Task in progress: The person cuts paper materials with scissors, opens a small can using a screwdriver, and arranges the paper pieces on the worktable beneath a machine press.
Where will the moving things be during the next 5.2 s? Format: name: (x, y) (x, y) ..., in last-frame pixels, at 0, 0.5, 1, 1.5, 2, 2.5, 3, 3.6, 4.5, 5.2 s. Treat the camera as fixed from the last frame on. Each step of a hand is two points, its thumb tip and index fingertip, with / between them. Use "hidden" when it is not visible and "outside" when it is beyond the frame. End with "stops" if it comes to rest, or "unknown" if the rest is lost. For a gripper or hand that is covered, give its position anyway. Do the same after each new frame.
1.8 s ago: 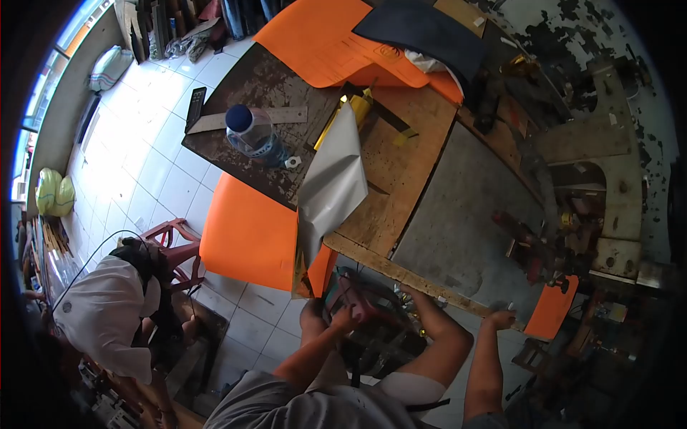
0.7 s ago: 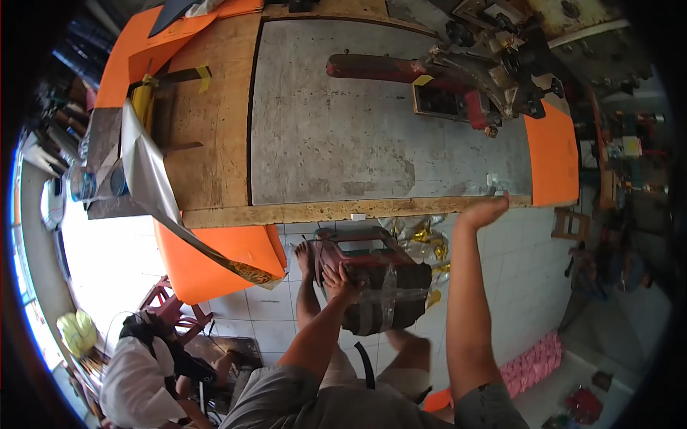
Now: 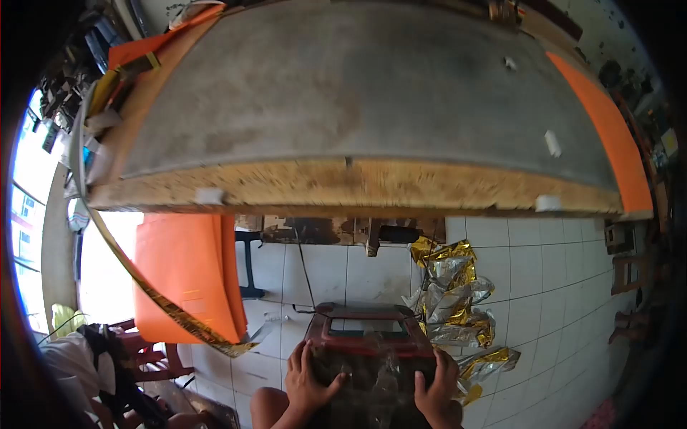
blue and yellow leaflet with QR code: hidden hidden hidden hidden hidden (625, 234) (615, 212) (422, 408) (403, 342) (408, 346)
left hand: (345, 376)/(306, 344) (339, 380)/(308, 351) (340, 381)/(308, 354) (339, 382)/(308, 356) (335, 384)/(306, 358) (333, 384)/(306, 358) (333, 382)/(306, 356) (333, 382)/(305, 357) (393, 337)/(385, 315) (403, 337)/(398, 318)
right hand: (418, 375)/(438, 354) (420, 381)/(440, 360) (424, 385)/(442, 362) (425, 385)/(443, 363) (423, 386)/(440, 365) (519, 350)/(539, 332) (610, 225)/(625, 205) (406, 405)/(418, 409) (408, 325)/(421, 324) (429, 331)/(439, 323)

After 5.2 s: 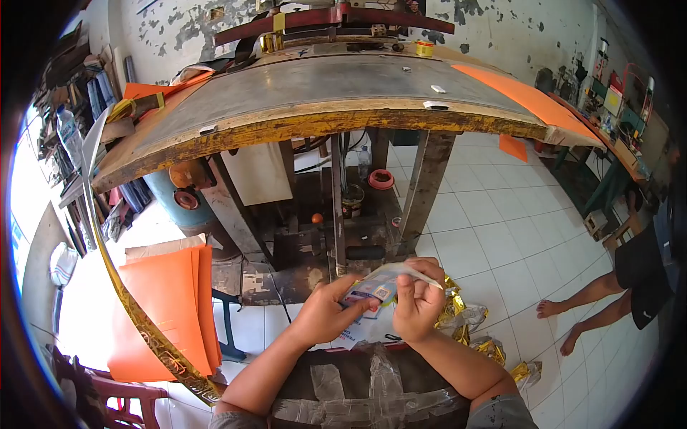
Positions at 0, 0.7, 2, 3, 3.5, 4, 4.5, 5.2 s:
blue and yellow leaflet with QR code: (378, 292) (349, 250) (348, 256) (352, 256) (354, 255) (357, 260) (348, 253) (348, 253)
left hand: (377, 302)/(367, 288) (340, 264)/(342, 261) (328, 257)/(328, 259) (339, 264)/(338, 267) (337, 263)/(332, 255) (338, 262)/(333, 252) (328, 258)/(321, 244) (332, 259)/(328, 244)
right hand: (398, 275)/(405, 264) (358, 285)/(359, 276) (366, 277)/(367, 276) (367, 276)/(371, 265) (369, 273)/(371, 265) (371, 271)/(373, 264) (363, 279)/(363, 265) (366, 275)/(366, 265)

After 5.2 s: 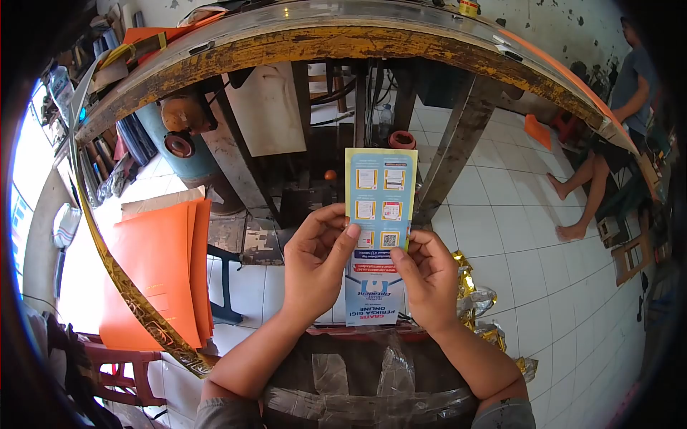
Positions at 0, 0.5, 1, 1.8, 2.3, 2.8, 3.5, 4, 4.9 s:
blue and yellow leaflet with QR code: (378, 223) (377, 221) (378, 221) (404, 223) (372, 201) (379, 198) (375, 199) (405, 218) (403, 217)
black-handled scissors: hidden hidden hidden (593, 69) (560, 65) (580, 81) (606, 204) (477, 273) (470, 270)
left hand: (355, 229)/(350, 208) (353, 227)/(349, 208) (351, 227)/(347, 209) (380, 250)/(390, 233) (360, 242)/(356, 203) (372, 248)/(363, 194) (373, 253)/(361, 192) (390, 277)/(392, 214) (390, 277)/(389, 213)
right hand: (395, 252)/(395, 239) (396, 250)/(398, 238) (397, 251)/(402, 237) (636, 117)/(632, 105) (575, 67)/(558, 58) (599, 90)/(582, 77) (606, 188)/(601, 185) (487, 298)/(478, 274) (476, 289)/(476, 279)

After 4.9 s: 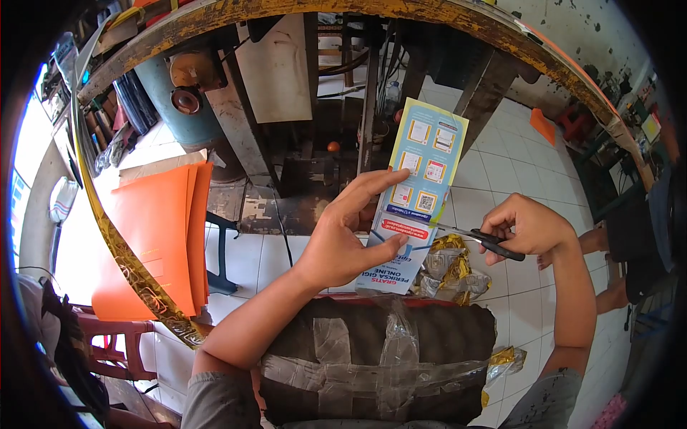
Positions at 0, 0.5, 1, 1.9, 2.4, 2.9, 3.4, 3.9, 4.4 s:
blue and yellow leaflet with QR code: (420, 178) (421, 174) (402, 142) (394, 140) (365, 125) (384, 135) (389, 138) (394, 140) (397, 142)
light blue leaflet piece with red label: hidden hidden (393, 242) (400, 240) (510, 131) outside outside stops
black-handled scissors: (481, 239) (478, 241) (531, 226) (594, 80) (598, 89) stops
left hand: (402, 239)/(407, 172) (403, 240)/(405, 172) (397, 224)/(390, 159) (398, 218)/(379, 154) (373, 201)/(349, 142) (385, 201)/(366, 147) (387, 207)/(374, 149) (392, 209)/(380, 154) (393, 211)/(381, 155)
right hand: (485, 262)/(484, 252) (479, 265)/(479, 256) (529, 245)/(531, 238) (604, 59)/(610, 68) (537, 168)/(526, 148) outside outside outside outside

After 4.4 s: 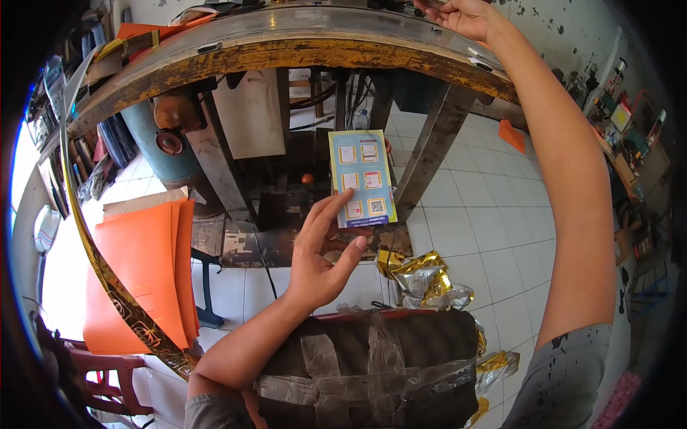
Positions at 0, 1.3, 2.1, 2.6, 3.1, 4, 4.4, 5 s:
red plastic stool with taped black cushion: (364, 369) (378, 376) (385, 363) (367, 352) (359, 324) hidden hidden hidden
blue and yellow leaflet with QR code: (362, 178) (408, 272) (337, 269) (342, 278) (353, 255) (392, 175) outside outside
light blue leaflet piece with red label: (432, 4) (409, 355) (410, 353) (410, 352) (390, 346) (584, 121) (497, 45) (493, 50)
left hand: (362, 239)/(349, 190) (380, 288)/(407, 274) (349, 307)/(337, 280) (353, 310)/(342, 284) (352, 317)/(331, 297) (356, 175)/(359, 176) outside outside
right hand: (439, 6)/(421, 6) (425, 353)/(431, 340) (431, 338)/(435, 331) (418, 346)/(424, 336) (409, 342)/(401, 332) (567, 93)/(558, 88) (504, 46)/(506, 44) (506, 57)/(509, 53)

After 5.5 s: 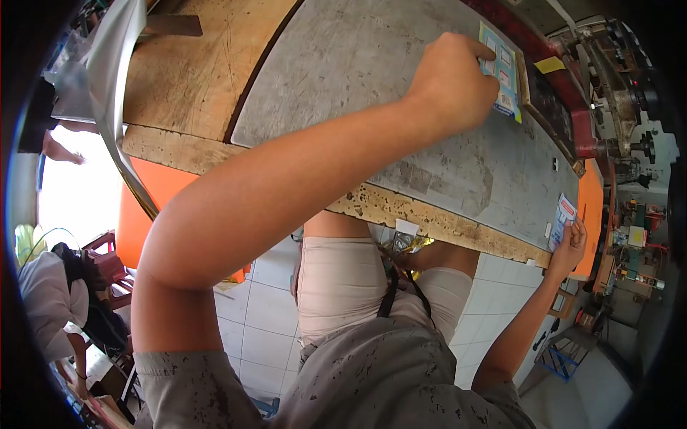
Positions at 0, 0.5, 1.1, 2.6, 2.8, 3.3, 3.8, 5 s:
blue and yellow leaflet with QR code: (501, 73) (505, 72) (507, 77) (504, 126) (519, 180) (547, 278) (531, 299) (521, 302)
black-handled scissors: (584, 220) (584, 220) (584, 220) (586, 284) (558, 293) (522, 298) (507, 289) (504, 288)
left hand: (490, 86)/(485, 61) (494, 84)/(490, 58) (494, 82)/(491, 56) (487, 138)/(479, 86) (508, 201)/(498, 155) (546, 283)/(534, 269) (534, 298)/(522, 289) (529, 300)/(515, 284)
right hand: (569, 223)/(574, 218) (569, 222)/(573, 218) (579, 227)/(578, 223) (578, 302)/(577, 291) (552, 318)/(552, 300) (523, 343)/(522, 303) (504, 333)/(513, 303) (502, 321)/(512, 306)

